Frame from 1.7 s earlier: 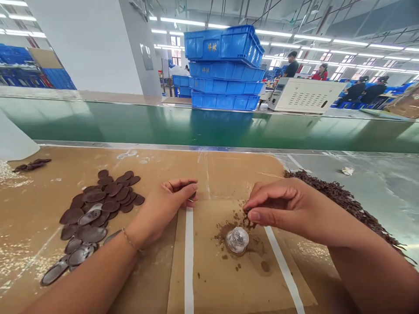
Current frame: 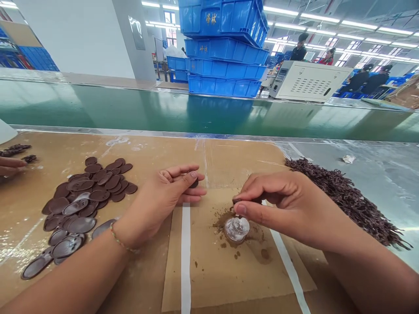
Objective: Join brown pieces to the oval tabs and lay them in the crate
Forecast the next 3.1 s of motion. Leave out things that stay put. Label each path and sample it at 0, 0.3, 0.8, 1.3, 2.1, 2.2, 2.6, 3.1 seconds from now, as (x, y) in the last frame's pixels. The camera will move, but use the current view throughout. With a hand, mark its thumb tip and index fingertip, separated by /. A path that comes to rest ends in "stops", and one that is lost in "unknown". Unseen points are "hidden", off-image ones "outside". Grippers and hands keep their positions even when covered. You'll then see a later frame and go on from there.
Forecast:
brown oval tab: (194, 181) (208, 196) (216, 196) (217, 195) (217, 200) (216, 200) (217, 202) (224, 202)
small brown pronged piece: (235, 208) (234, 192) (222, 192) (226, 191) (222, 197) (220, 197) (220, 200) (226, 200)
left hand: (201, 174)/(200, 170) (214, 185)/(220, 186) (219, 199)/(229, 184) (224, 213)/(231, 186) (224, 214)/(229, 186) (224, 214)/(228, 187) (226, 214)/(230, 188) (233, 215)/(237, 194)
right hand: (234, 210)/(236, 214) (233, 193)/(235, 191) (225, 189)/(225, 189) (227, 190)/(225, 191) (224, 198)/(220, 201) (223, 198)/(220, 201) (220, 204)/(222, 210) (224, 198)/(229, 208)

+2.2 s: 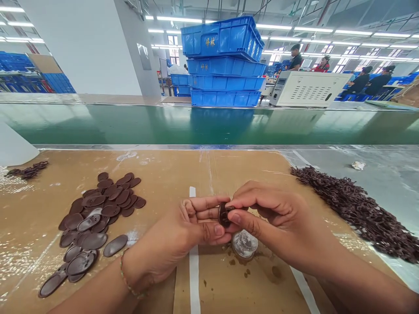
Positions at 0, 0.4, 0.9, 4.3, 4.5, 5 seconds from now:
brown oval tab: (223, 215) (224, 217) (230, 218) (224, 224) (229, 223) (227, 222)
left hand: (231, 230)/(234, 201) (234, 230)/(236, 202) (240, 231)/(243, 209) (235, 218)/(225, 213) stops
right hand: (230, 214)/(227, 216) (227, 219)/(229, 226) (231, 215)/(236, 224) (231, 225)/(236, 237) (230, 216)/(241, 231) (229, 216)/(233, 234)

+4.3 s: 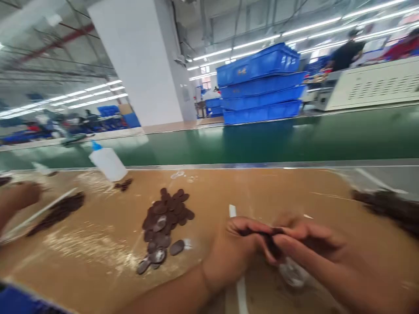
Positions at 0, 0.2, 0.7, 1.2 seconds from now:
right hand: (280, 246)/(286, 259) (278, 237)/(290, 253) (278, 237)/(283, 254) (278, 236)/(282, 251)

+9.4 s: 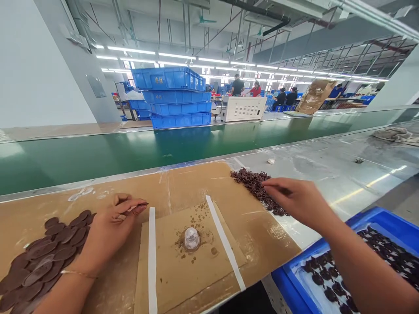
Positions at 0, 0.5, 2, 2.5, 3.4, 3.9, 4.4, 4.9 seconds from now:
brown oval tab: (142, 205) (145, 205) (152, 209) (151, 208) (147, 211) (161, 214) stops
small brown pronged piece: hidden hidden (186, 234) (184, 236) (183, 235) (185, 211) (186, 230) (185, 225)
left hand: (142, 207)/(144, 206) (152, 208)/(147, 205) (154, 204)/(156, 200) (153, 205)/(156, 200) (153, 204)/(153, 201) (161, 220)/(167, 202) stops

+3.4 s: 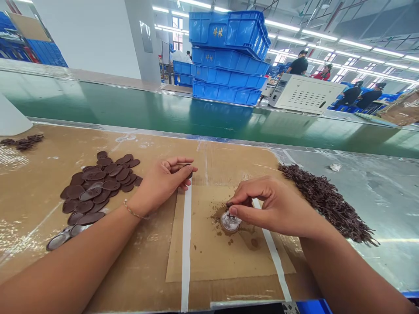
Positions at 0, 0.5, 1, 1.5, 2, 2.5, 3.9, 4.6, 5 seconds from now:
brown oval tab: (188, 172) (209, 179) (207, 179) (207, 178) (216, 190) (217, 192) (216, 193) (212, 201) (212, 201)
small brown pronged piece: (230, 210) (246, 185) (233, 206) (235, 201) (233, 184) (224, 189) (222, 187) (216, 198) (215, 197)
left hand: (197, 165)/(194, 163) (211, 186)/(215, 169) (210, 184)/(213, 169) (211, 186)/(212, 167) (218, 203)/(224, 177) (220, 205)/(225, 179) (223, 197)/(221, 179) (218, 206)/(207, 195) (221, 203)/(210, 193)
right hand: (231, 209)/(232, 214) (248, 178)/(247, 183) (235, 206)/(240, 213) (236, 199)/(240, 206) (237, 185)/(235, 183) (230, 192)/(226, 189) (225, 188)/(230, 198) (221, 192)/(234, 209) (221, 199)/(233, 210)

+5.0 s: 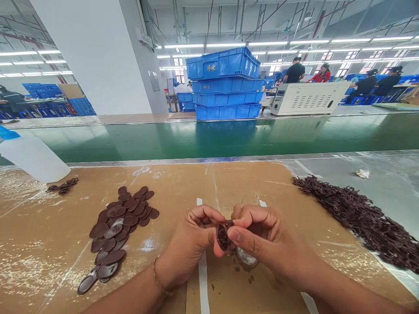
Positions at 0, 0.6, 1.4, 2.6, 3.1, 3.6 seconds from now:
right hand: (228, 238)/(244, 247) (230, 230)/(248, 246) (229, 236)/(247, 245) (230, 238)/(249, 247) (230, 237)/(249, 246) (232, 232)/(249, 247)

